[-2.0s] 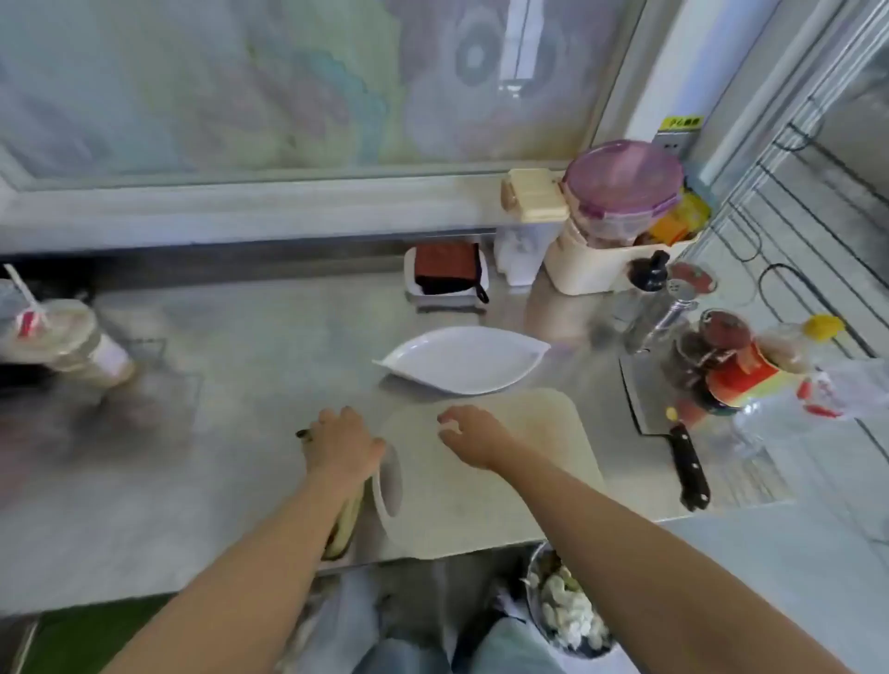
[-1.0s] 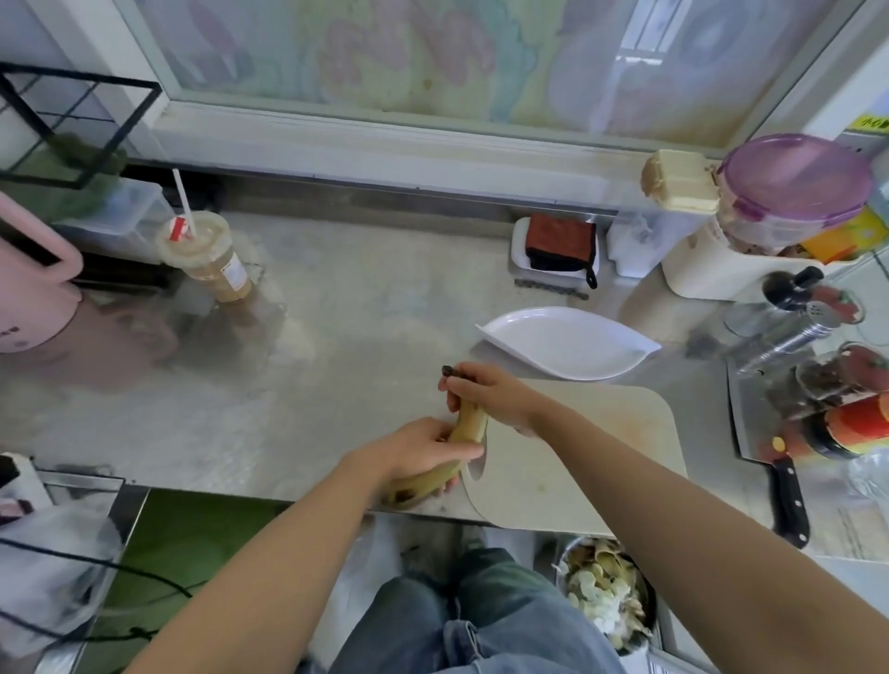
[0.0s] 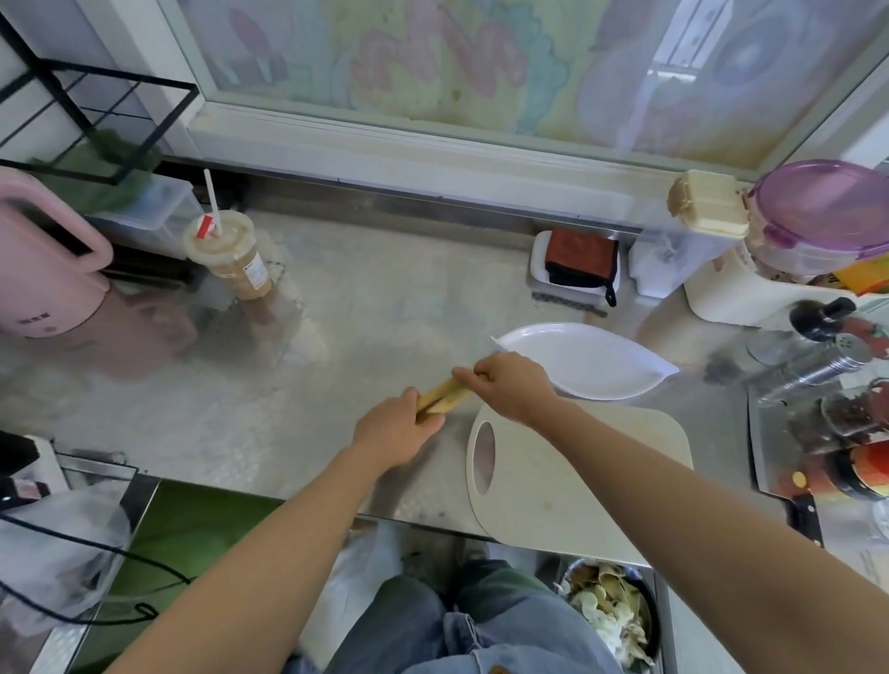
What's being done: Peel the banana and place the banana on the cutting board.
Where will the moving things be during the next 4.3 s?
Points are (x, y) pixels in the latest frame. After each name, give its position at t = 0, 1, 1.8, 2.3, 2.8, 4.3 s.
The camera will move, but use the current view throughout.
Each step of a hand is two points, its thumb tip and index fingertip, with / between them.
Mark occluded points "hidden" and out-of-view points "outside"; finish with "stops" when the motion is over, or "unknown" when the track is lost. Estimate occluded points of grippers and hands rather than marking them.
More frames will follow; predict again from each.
banana: (439, 397) (450, 372) (431, 383) (420, 398) (448, 394) (456, 350)
left hand: (443, 412)/(416, 411) (467, 398)/(432, 386) (447, 360)/(431, 363) (434, 336)/(425, 341) (429, 340)/(421, 358) (420, 350)/(430, 341)
right hand: (457, 365)/(493, 394) (473, 355)/(463, 366) (450, 361)/(442, 363) (441, 353)/(439, 366) (451, 347)/(454, 364) (440, 407)/(440, 371)

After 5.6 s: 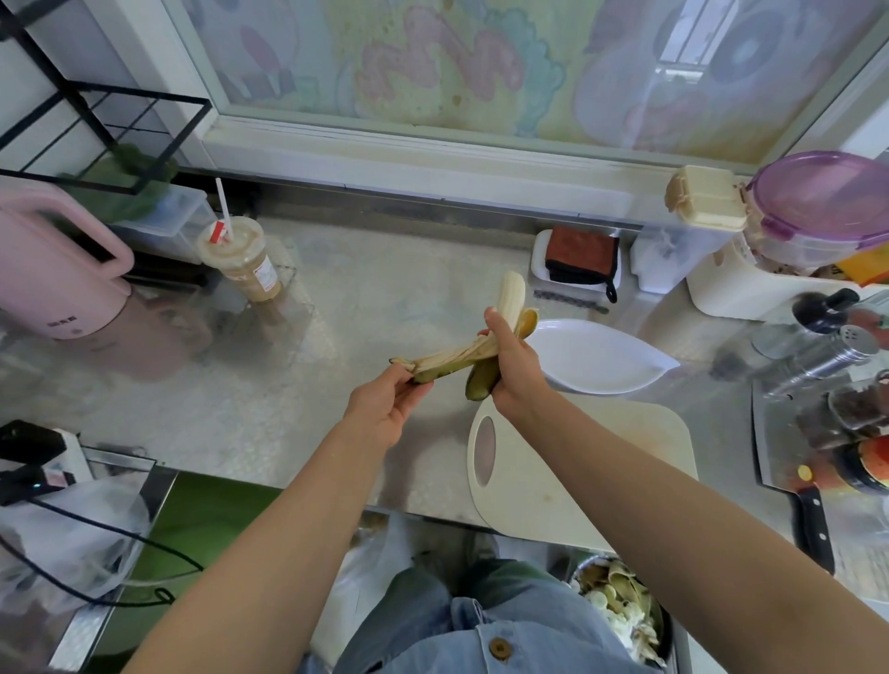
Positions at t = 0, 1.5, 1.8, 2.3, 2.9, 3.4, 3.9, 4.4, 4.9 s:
banana: (503, 327) (440, 357) (439, 372) (330, 397) (425, 387) (583, 462) (501, 422) (376, 386) (344, 382)
banana peel: (451, 361) (427, 423) (435, 420) (427, 411) (413, 414) stops
left hand: (412, 371)/(417, 369) (445, 341)/(451, 356) (423, 349)/(434, 358) (284, 370)/(306, 373) (394, 358)/(410, 373) (573, 478)/(576, 441) (513, 428)/(508, 425) (383, 378)/(386, 379) (350, 375)/(353, 375)
right hand: (485, 313)/(477, 336) (447, 366)/(454, 369) (483, 337)/(461, 363) (478, 314)/(448, 323) (446, 410)/(443, 393) (604, 450)/(593, 477) (531, 406)/(525, 405) (473, 398)/(472, 401) (441, 390)/(424, 388)

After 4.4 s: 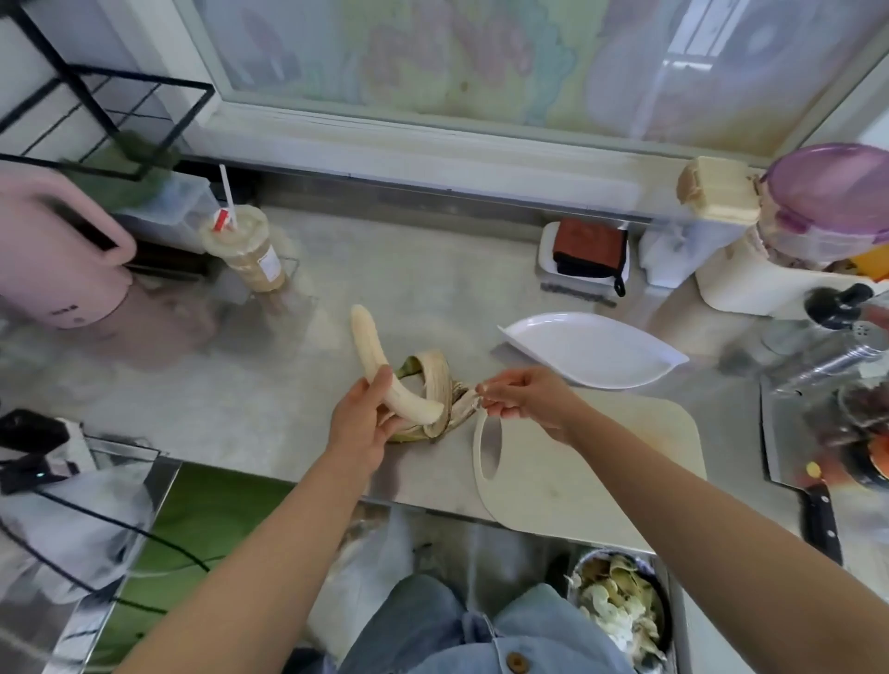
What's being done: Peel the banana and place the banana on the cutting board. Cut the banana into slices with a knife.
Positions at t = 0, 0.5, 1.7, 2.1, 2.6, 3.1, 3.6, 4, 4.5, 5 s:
banana: (382, 378) (350, 374) (502, 418) (606, 463) (631, 474) (617, 462) (573, 449) (570, 462) (580, 461) (581, 461)
black-handled kitchen knife: (796, 467) (796, 467) (796, 467) (796, 467) (796, 467) (783, 458) (668, 443) (633, 452) (628, 441) (618, 445)
left hand: (390, 370)/(393, 371) (356, 366)/(359, 367) (517, 429)/(511, 419) (614, 472)/(604, 460) (629, 497)/(641, 464) (613, 475)/(624, 448) (580, 461)/(579, 432) (581, 475)/(577, 443) (578, 466)/(598, 442) (578, 465)/(596, 445)
right hand: (481, 392)/(479, 394) (448, 383)/(430, 381) (540, 385)/(534, 380) (650, 460)/(642, 452) (805, 498)/(813, 471) (789, 497)/(810, 485) (707, 488)/(708, 482) (658, 489)/(670, 499) (660, 477)/(660, 478) (647, 485)/(646, 481)

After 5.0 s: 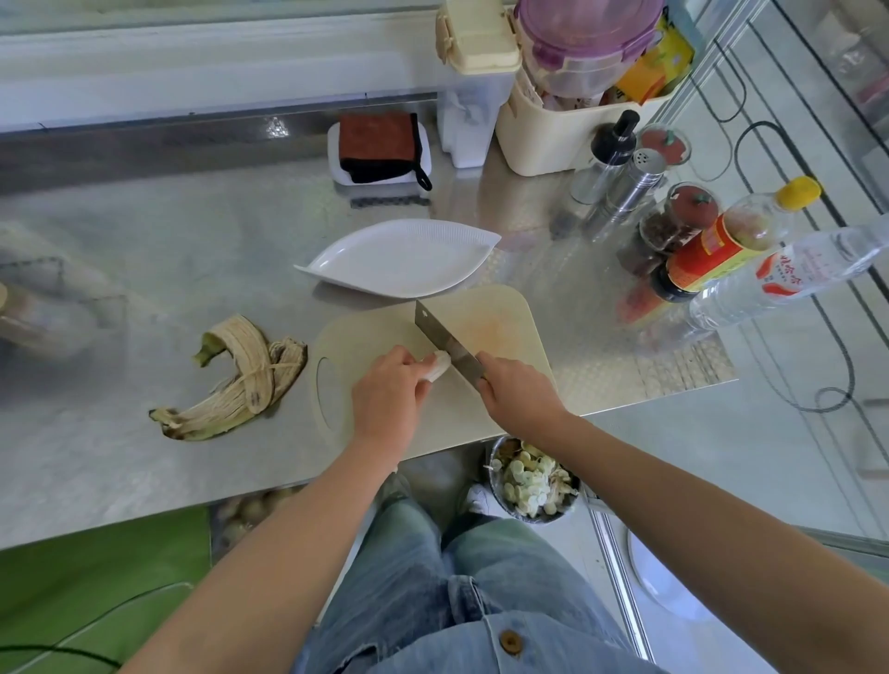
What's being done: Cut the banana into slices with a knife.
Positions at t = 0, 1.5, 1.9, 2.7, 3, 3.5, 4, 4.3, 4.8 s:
black-handled kitchen knife: (453, 347) (447, 340) (444, 331) (440, 342) (442, 329) (435, 341) (436, 333) (433, 337) (436, 329)
left hand: (420, 382)/(432, 356) (423, 382)/(429, 360) (422, 382)/(429, 356) (423, 380)/(430, 352) (415, 389)/(409, 368) stops
right hand: (483, 376)/(484, 372) (477, 366)/(477, 363) (472, 362)/(475, 360) (470, 372)/(470, 365) (468, 357)/(476, 360) (466, 371)/(468, 367) (463, 361)/(470, 364) (463, 368)/(469, 369) (466, 358)/(472, 361)

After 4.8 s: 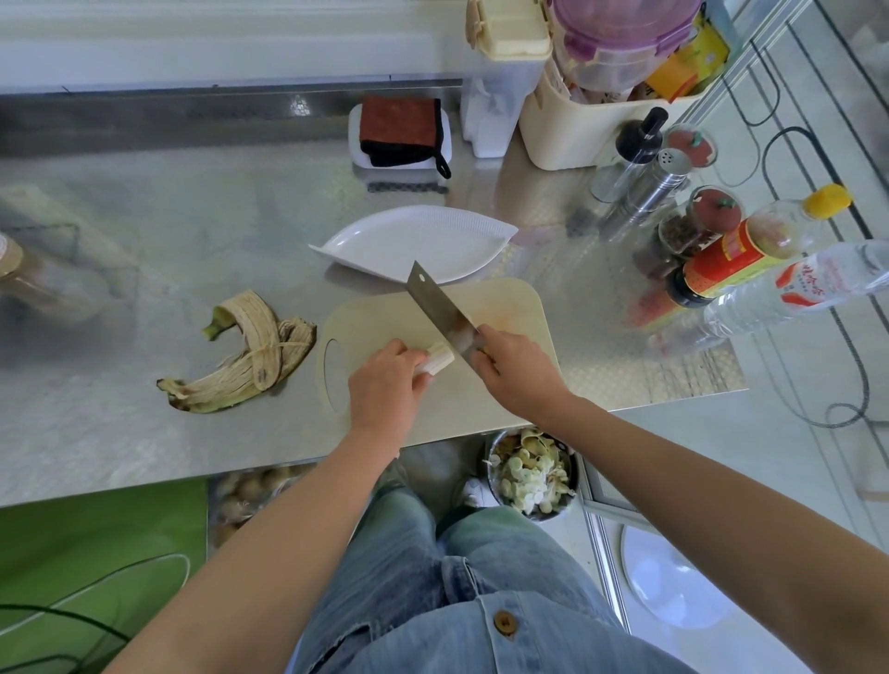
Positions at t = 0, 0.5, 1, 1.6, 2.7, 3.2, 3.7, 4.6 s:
banana: (426, 364) (426, 364) (428, 365) (428, 365) (426, 366) (460, 353) stops
black-handled kitchen knife: (447, 317) (444, 334) (446, 325) (440, 333) (442, 334) (502, 314) (488, 319) (487, 313)
left hand: (425, 374)/(422, 356) (425, 373)/(423, 353) (425, 372)/(422, 354) (425, 374)/(424, 356) (427, 380)/(424, 351) (453, 363)/(462, 335) (444, 367)/(445, 354) (446, 366)/(445, 353)
right hand: (476, 348)/(481, 351) (476, 362)/(482, 366) (477, 354)/(484, 361) (471, 364)/(476, 365) (471, 369)/(476, 366) (527, 352)/(532, 359) (515, 348)/(513, 348) (514, 350)/(514, 353)

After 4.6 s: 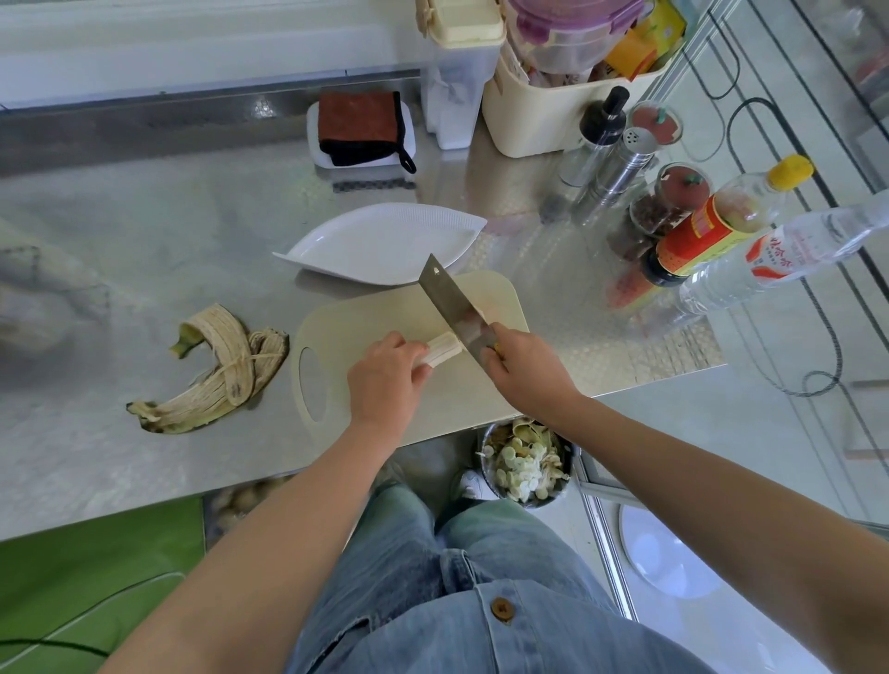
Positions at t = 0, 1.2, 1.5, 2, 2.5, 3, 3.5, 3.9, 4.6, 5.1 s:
black-handled kitchen knife: (460, 310) (453, 313) (448, 320) (455, 315) (454, 328) (452, 314) (448, 325) (453, 310) (454, 312) (450, 321)
right hand: (489, 345)/(490, 348) (484, 345)/(483, 345) (477, 357)/(482, 362) (484, 348)/(486, 351) (484, 358)/(487, 360) (485, 348)/(486, 355) (475, 361)/(479, 367) (483, 346)/(487, 354) (482, 350)/(487, 358) (479, 357)/(483, 364)

